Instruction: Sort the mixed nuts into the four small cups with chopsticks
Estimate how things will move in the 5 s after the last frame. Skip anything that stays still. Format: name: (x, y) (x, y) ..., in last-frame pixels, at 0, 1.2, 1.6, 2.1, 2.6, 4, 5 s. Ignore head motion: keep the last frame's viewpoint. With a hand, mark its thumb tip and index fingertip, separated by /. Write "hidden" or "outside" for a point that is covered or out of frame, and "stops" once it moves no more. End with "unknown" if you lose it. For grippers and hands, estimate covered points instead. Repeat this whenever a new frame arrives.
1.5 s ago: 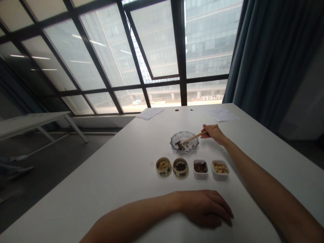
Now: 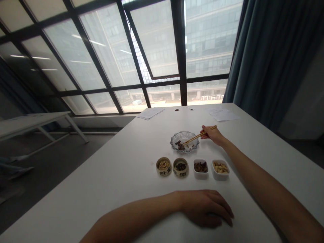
pair of wooden chopsticks: (200, 135) (196, 142) (197, 132) (196, 135) stops
right hand: (200, 125)/(201, 132) (196, 126)/(197, 135) (200, 119)/(199, 128) (196, 125)/(197, 132) (196, 126)/(197, 133) (200, 120)/(199, 130) (194, 127)/(197, 133)

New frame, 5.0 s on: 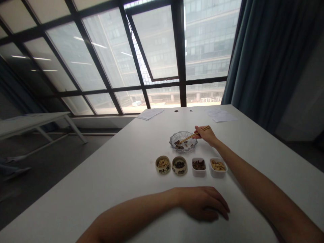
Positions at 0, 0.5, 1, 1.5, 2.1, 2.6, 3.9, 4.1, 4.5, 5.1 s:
pair of wooden chopsticks: (195, 134) (202, 127) (214, 139) (213, 139) (204, 129) (202, 132) (200, 132) (202, 132) (200, 130) (197, 135)
dark reddish-brown nut: (180, 142) (181, 136) (201, 162) hidden hidden hidden hidden hidden hidden hidden
right hand: (192, 126)/(195, 132) (204, 117)/(205, 123) (213, 124)/(215, 131) (214, 126)/(214, 132) (203, 119)/(204, 126) (200, 122)/(202, 130) (201, 121)/(202, 130) (204, 119)/(203, 129) (205, 115)/(204, 126) (198, 121)/(198, 131)

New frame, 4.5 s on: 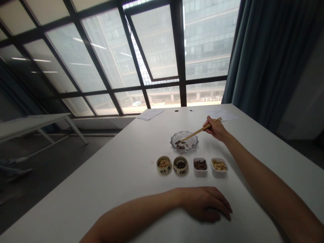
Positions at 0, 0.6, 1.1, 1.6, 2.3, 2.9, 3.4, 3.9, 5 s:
pair of wooden chopsticks: (201, 130) (198, 135) (200, 132) (198, 133) (202, 130) (195, 141) (199, 130) stops
right hand: (206, 114)/(205, 126) (199, 121)/(199, 131) (197, 122)/(199, 130) (199, 123)/(199, 130) (209, 121)/(205, 126) (195, 126)/(196, 135) (200, 120)/(200, 127) (196, 123)/(198, 130) (204, 122)/(203, 128)

